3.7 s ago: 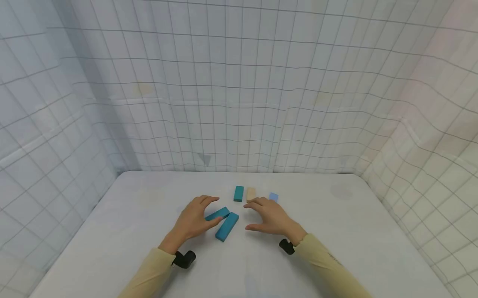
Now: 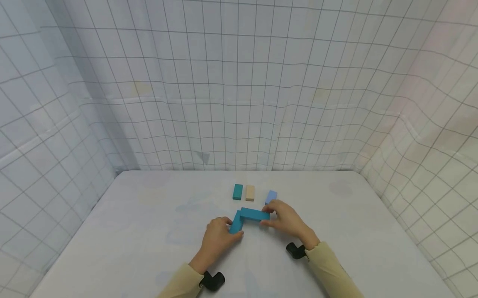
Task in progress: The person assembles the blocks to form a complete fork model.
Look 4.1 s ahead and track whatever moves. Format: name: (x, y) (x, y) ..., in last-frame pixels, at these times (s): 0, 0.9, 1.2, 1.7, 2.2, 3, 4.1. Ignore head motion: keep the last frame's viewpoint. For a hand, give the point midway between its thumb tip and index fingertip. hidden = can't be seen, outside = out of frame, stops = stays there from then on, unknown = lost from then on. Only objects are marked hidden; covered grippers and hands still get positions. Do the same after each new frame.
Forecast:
long blue block: (237, 223) (246, 225) (245, 226) (246, 228) stops
long blue block: (255, 214) (251, 207) (251, 206) (253, 206) (256, 206) (253, 203) (248, 208)
left hand: (230, 229) (238, 225) (238, 225) (239, 227) (239, 230) (240, 235) (242, 234)
right hand: (253, 219) (250, 211) (250, 210) (252, 209) (254, 209) (251, 204) (247, 207)

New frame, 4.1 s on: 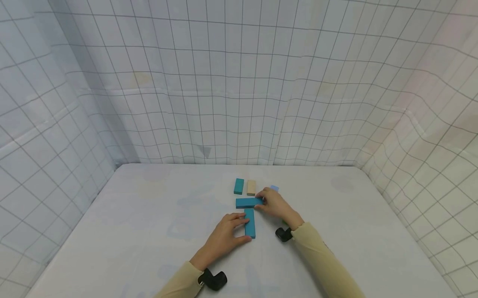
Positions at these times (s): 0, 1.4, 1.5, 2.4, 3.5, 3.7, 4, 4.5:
right hand: (248, 202) (248, 204) (248, 204) (249, 204) (267, 212) (271, 215) (277, 218) (281, 223)

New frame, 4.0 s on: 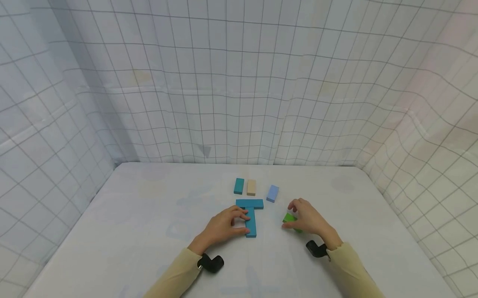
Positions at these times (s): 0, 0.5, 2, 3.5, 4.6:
green block: (294, 223) (294, 222) (271, 239) (269, 246) (256, 251)
right hand: (278, 219) (282, 223) (256, 238) (261, 246) (250, 253)

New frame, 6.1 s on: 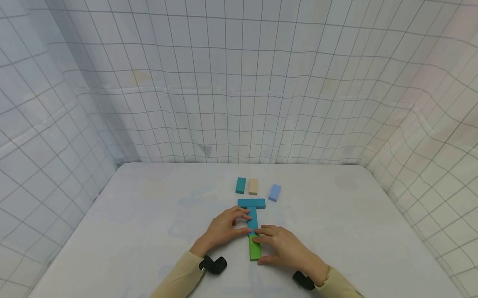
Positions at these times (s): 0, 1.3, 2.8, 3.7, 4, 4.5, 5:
right hand: (247, 251) (247, 251) (247, 250) (247, 249) (247, 249) (248, 239) (267, 190)

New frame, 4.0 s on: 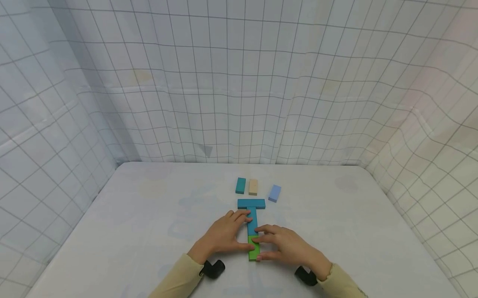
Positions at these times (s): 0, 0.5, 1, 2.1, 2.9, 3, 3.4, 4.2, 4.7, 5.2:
small periwinkle block: (275, 193) (275, 193) (275, 193) (274, 192) (265, 188) stops
right hand: (247, 249) (248, 239) (267, 190) (267, 192) (259, 184) (258, 184) (257, 186) (258, 191) stops

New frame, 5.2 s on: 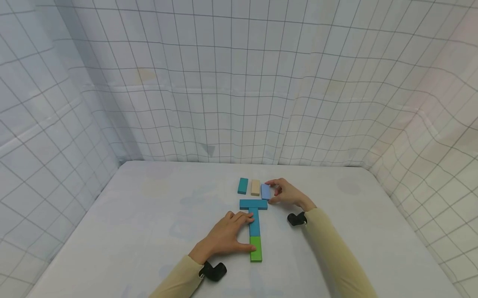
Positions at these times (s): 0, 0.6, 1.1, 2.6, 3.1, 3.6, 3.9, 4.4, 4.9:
right hand: (259, 194) (259, 194) (259, 194) (261, 191) (250, 185) (248, 187) stops

